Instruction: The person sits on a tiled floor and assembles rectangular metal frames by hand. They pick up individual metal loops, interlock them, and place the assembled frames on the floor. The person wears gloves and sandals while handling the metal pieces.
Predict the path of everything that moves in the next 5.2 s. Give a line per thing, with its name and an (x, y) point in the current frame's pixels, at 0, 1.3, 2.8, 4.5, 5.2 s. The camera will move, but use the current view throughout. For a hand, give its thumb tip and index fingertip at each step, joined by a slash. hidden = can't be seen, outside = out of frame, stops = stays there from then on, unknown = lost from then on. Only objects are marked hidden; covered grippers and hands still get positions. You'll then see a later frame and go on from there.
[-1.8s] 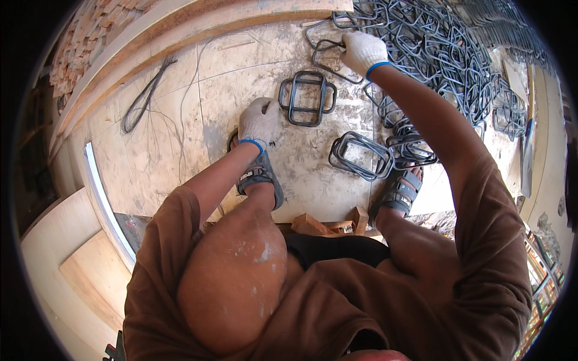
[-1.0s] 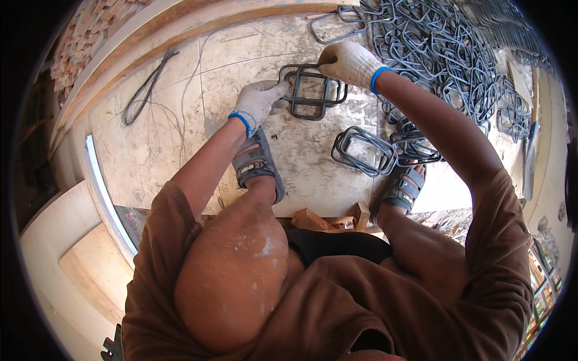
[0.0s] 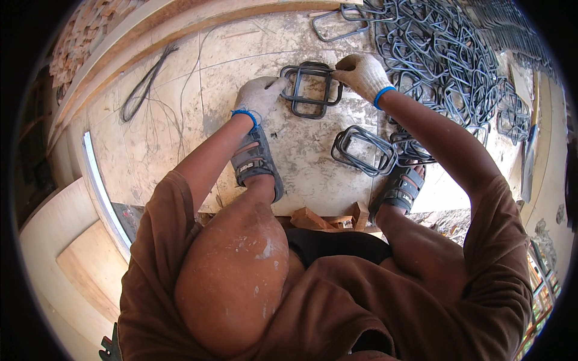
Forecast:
left hand: (284, 81)/(278, 86) (284, 80)/(279, 83) (300, 103)/(284, 90) (299, 101)/(294, 98) (293, 91)/(281, 89)
right hand: (333, 74)/(339, 69) (333, 72)/(340, 72) (330, 89)/(337, 92) stops

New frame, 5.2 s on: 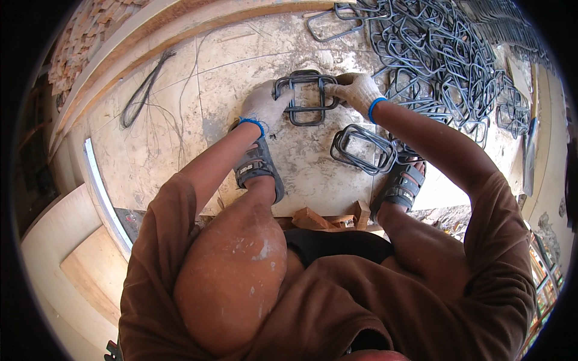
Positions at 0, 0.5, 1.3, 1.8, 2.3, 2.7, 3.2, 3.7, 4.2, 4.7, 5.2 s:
rectangular metal loop: (334, 24) (334, 24) (336, 25) (343, 35) (310, 90) (304, 97) (304, 96) (303, 98) (301, 98) (305, 97) (307, 97)
left hand: (291, 92)/(279, 91) (281, 94)/(276, 97) (279, 92)/(268, 87) (261, 86)/(257, 83) (293, 98)/(293, 97) (291, 105)/(284, 99) (293, 104)/(284, 99) (293, 105)/(279, 102) (275, 100)/(275, 103) (280, 101)/(282, 102) (282, 101)/(281, 101)
right hand: (325, 88)/(333, 88) (328, 91)/(333, 78) (348, 44)/(341, 36) (356, 35)/(354, 30) (341, 102)/(326, 96) (332, 114)/(324, 111) (330, 112)/(320, 108) (336, 103)/(324, 99) (336, 103)/(349, 92) (328, 92)/(333, 102) (329, 94)/(341, 101)

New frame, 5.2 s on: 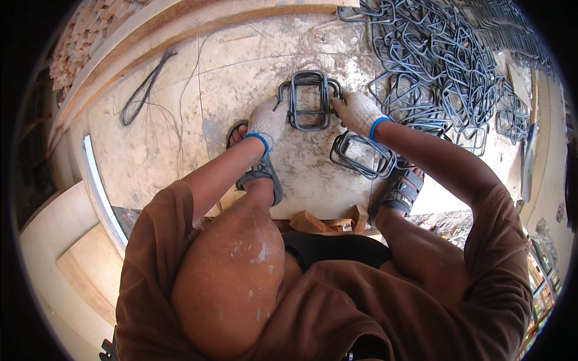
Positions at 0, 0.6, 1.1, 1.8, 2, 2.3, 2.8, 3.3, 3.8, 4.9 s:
crossed stack of metal loops: (309, 100) (310, 99) (313, 98) (318, 91) stops
rectangular metal loop: (310, 97) (311, 96) (312, 95) (317, 88) (318, 89) (318, 89) (318, 89) hidden hidden hidden
rectangular metal loop: (309, 100) (310, 100) (311, 98) (317, 92) stops
rectangular metal loop: (364, 154) (364, 154) (364, 154) (364, 154) (364, 154) (364, 152) (361, 149) (318, 89) stops
left hand: (283, 103)/(283, 103) (288, 105)/(283, 103) (291, 104)/(291, 109) (291, 104)/(289, 102) (288, 104)/(286, 104) (294, 103)/(293, 104) (288, 108)/(284, 106) (279, 96)/(282, 99) (290, 92)/(290, 95) (294, 96)/(293, 102)
right hand: (331, 97)/(342, 104) (330, 101)/(344, 103) (334, 96)/(339, 102) (350, 81)/(360, 77) (356, 139)/(366, 97) (359, 169)/(366, 127) (366, 169)/(366, 123) (331, 99)/(297, 70) (325, 101)/(297, 72) (353, 152)/(365, 107)

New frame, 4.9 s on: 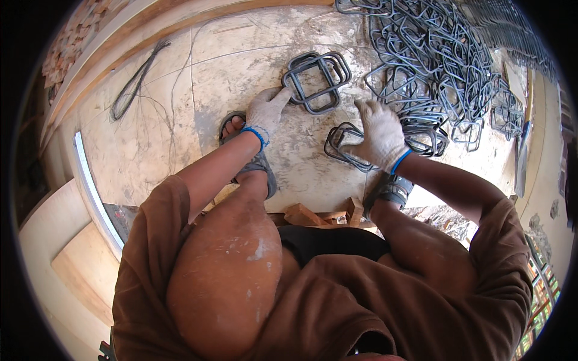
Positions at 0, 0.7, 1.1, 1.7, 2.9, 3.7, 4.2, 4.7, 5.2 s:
rectangular metal loop: (356, 146) (364, 147) (318, 83) (311, 77) (313, 84) stops
left hand: (289, 86)/(288, 93) (289, 86)/(283, 92) (276, 83)/(265, 79) (284, 87)/(276, 84) (290, 90)/(283, 94) (296, 104)/(290, 95) stops
right hand: (348, 144)/(361, 98) (350, 167)/(356, 128) (337, 95)/(315, 60) (310, 98)/(299, 100) (328, 90)/(341, 87) (325, 72)/(339, 72) (324, 67)/(339, 71) (339, 62)/(350, 60) (338, 67)/(347, 72)

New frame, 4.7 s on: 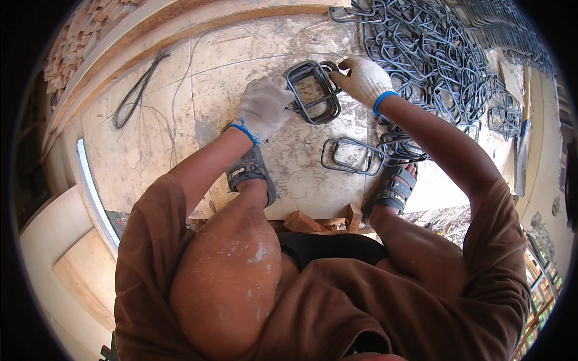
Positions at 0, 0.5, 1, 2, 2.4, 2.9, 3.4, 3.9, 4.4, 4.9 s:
rectangular metal loop: (350, 155) (350, 155) (350, 155) (339, 141) (309, 88) (309, 87) (313, 86) stops
left hand: (293, 112)/(287, 101) (293, 112)/(288, 102) (291, 114)/(287, 104) (291, 113)/(289, 105) (289, 118)/(285, 106) (284, 98)/(281, 97) (290, 95)/(285, 97) (286, 99)/(279, 93) (292, 89)/(277, 60) (294, 84)/(288, 62)
right hand: (333, 71)/(345, 68) (333, 75)/(342, 80) (350, 101)/(351, 86) (332, 167)/(324, 114) (322, 102)/(287, 75) (313, 100)/(282, 78) (339, 106)/(310, 57) (345, 130)/(335, 115) (336, 121)/(331, 114) (331, 122)/(325, 116)

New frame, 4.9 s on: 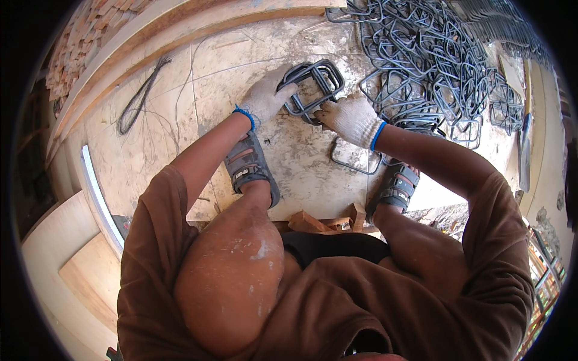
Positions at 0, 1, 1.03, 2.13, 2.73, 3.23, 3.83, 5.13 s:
left hand: (294, 85)/(287, 64) (298, 86)/(292, 76) (296, 85)/(290, 75) (299, 69)/(296, 65) (296, 67)/(294, 63) (298, 67)/(293, 66) (299, 67)/(300, 63) (293, 85)/(292, 98)
right hand: (332, 122)/(326, 116) (332, 91)/(325, 71) (332, 83)/(324, 62) (324, 66)/(322, 64) (324, 65)/(323, 64) (327, 67)/(325, 65) (329, 66)/(340, 68) (318, 69)/(330, 69)

